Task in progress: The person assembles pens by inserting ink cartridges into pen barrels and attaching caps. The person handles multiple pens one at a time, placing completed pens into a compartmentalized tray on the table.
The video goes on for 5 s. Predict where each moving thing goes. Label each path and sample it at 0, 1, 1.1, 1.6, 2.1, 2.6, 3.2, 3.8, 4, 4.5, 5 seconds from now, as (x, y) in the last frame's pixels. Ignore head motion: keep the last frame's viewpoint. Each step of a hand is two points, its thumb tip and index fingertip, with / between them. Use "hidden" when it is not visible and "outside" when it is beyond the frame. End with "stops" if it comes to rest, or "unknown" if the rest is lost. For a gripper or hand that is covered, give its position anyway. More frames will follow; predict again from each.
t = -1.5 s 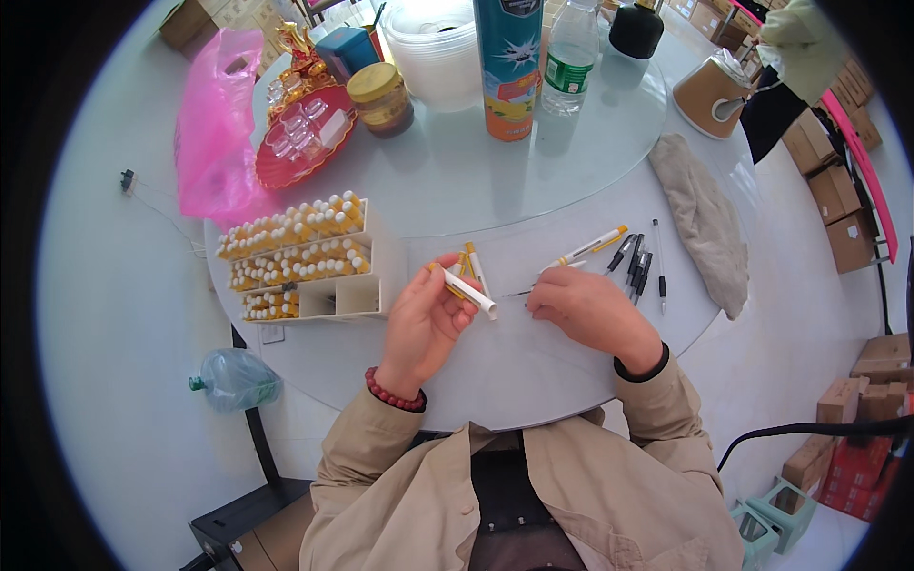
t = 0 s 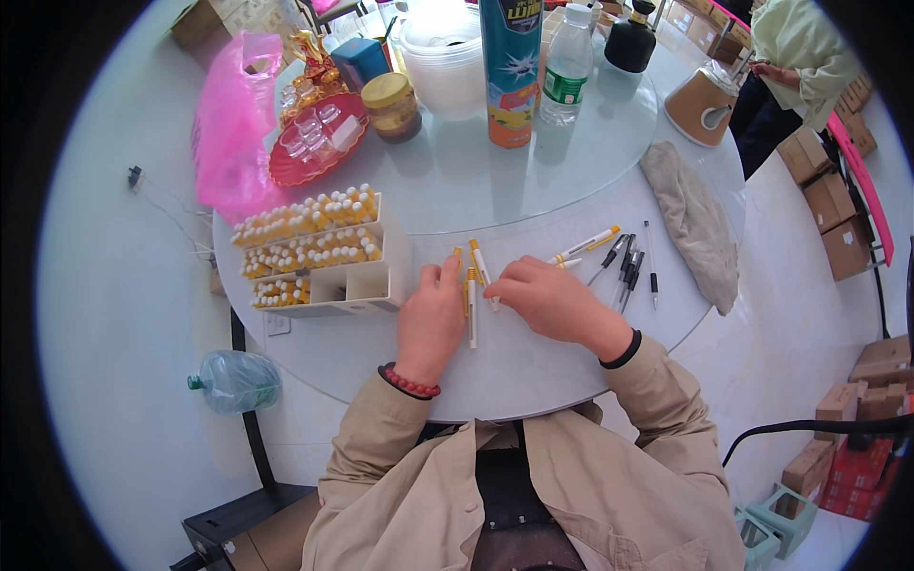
yellow and white pen: (471, 305) (470, 293) (469, 293) (469, 302) (481, 301) (483, 306) (281, 281) (288, 285) stops
yellow and white pen: (481, 270) (479, 261) (479, 252) (479, 292) (496, 299) (505, 294) (296, 262) hidden hidden hidden hidden
yellow and white pen: (461, 274) (446, 264) (446, 265) (358, 394) stops
white pen barrel with yellow clip: hidden hidden hidden hidden hidden hidden (256, 305) (254, 320) (255, 320) (271, 338) (386, 332)
white pen barrel with yellow clip: hidden hidden hidden hidden hidden hidden (232, 335) (226, 355) (228, 356) (238, 376) (352, 366)
left hand: (456, 291)/(454, 259) (472, 307)/(461, 267) (471, 307)/(459, 270) (470, 316)/(466, 300) (364, 304)/(350, 295) (314, 285)/(301, 277) (229, 313)/(220, 312) (233, 331)/(224, 329) (236, 332)/(226, 329) (241, 351)/(232, 345) (341, 310)/(341, 293)
right hand: (507, 301)/(494, 297) (489, 284)/(486, 255) (494, 276)/(491, 248) (485, 316)/(469, 292) (485, 323)/(481, 299) (490, 318)/(474, 270) (293, 285)/(275, 253) (270, 288)/(253, 275) (279, 289)/(263, 274) (300, 264)/(299, 253) (455, 249)/(450, 243)

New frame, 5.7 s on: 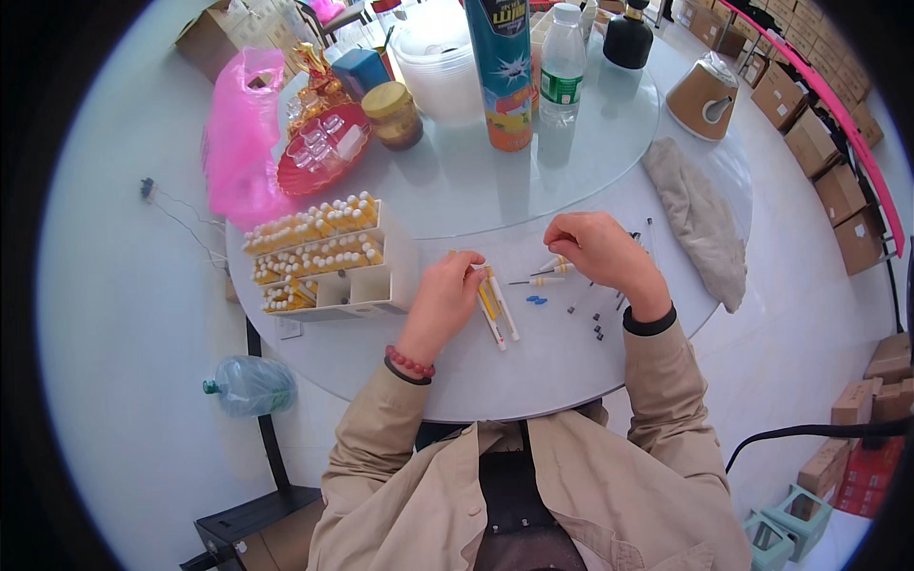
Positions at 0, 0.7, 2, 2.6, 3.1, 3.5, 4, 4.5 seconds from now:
white pen barrel with yellow clip: (501, 303) (491, 277) (479, 271) (464, 266) (463, 272) (453, 266) stops
white pen barrel with yellow clip: (490, 314) (508, 298) stops
white pen tip with ink refill: (537, 283) (537, 283) (537, 283) (537, 283) (534, 284) (533, 284) (525, 288) (560, 261)
small blue plastic pen part: (533, 298) (533, 298) (533, 298) (519, 289) (507, 280) (491, 266) stops
left hand: (481, 269)/(477, 260) (453, 248)/(467, 248) (472, 263)/(487, 259) (479, 268)/(479, 259) (505, 291)/(508, 274) (476, 265)/(485, 266) (473, 264)/(484, 262) (469, 260)/(483, 261)
right hand: (556, 242)/(553, 239) (520, 306)/(510, 291) (550, 290)/(543, 286) (531, 277)/(529, 267) (516, 280)/(512, 266) (545, 291)/(546, 281) (539, 290)/(540, 285) (561, 262)/(562, 257)

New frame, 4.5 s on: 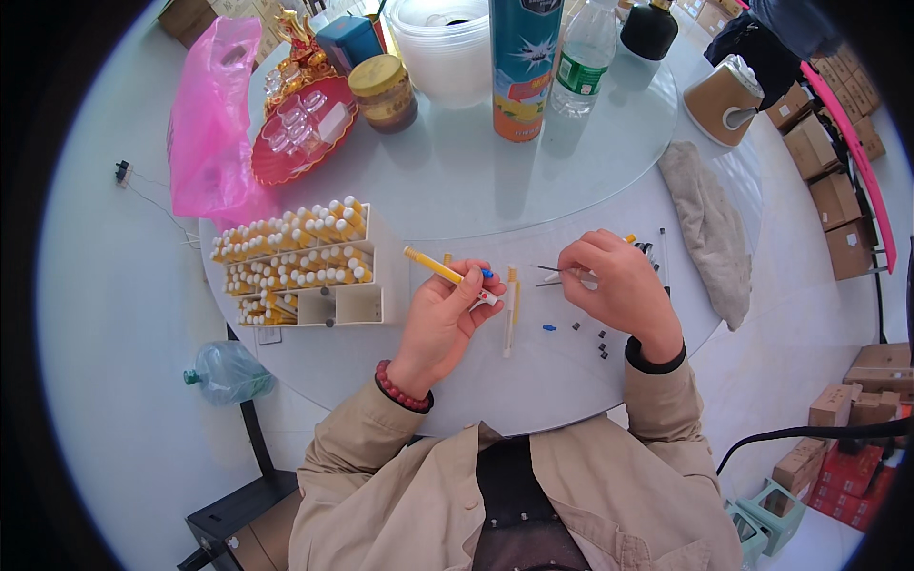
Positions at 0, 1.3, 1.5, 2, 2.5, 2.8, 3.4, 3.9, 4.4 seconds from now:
white pen barrel with yellow clip: (450, 276) (448, 276) (447, 274) (444, 274) (444, 273) (442, 271) (441, 260) (444, 265) (469, 284)
white pen tip with ink refill: (568, 273) (563, 286) (560, 287) (553, 285) (549, 287) (547, 289) (558, 293) (555, 294) (537, 294)
left hand: (469, 268)/(484, 268) (479, 278)/(488, 272) (478, 276)/(487, 272) (474, 273)/(484, 269) (473, 272)/(482, 268) (466, 269)/(479, 264) (440, 257)/(463, 243) (459, 271)/(475, 248) (497, 294)/(509, 274)
right hand: (570, 274)/(571, 269) (564, 290)/(561, 281) (559, 293)/(557, 282) (546, 297)/(548, 274) (546, 296)/(540, 278) (546, 296)/(538, 279) (561, 301)/(555, 288) (557, 303)/(551, 290) (538, 308)/(533, 279)

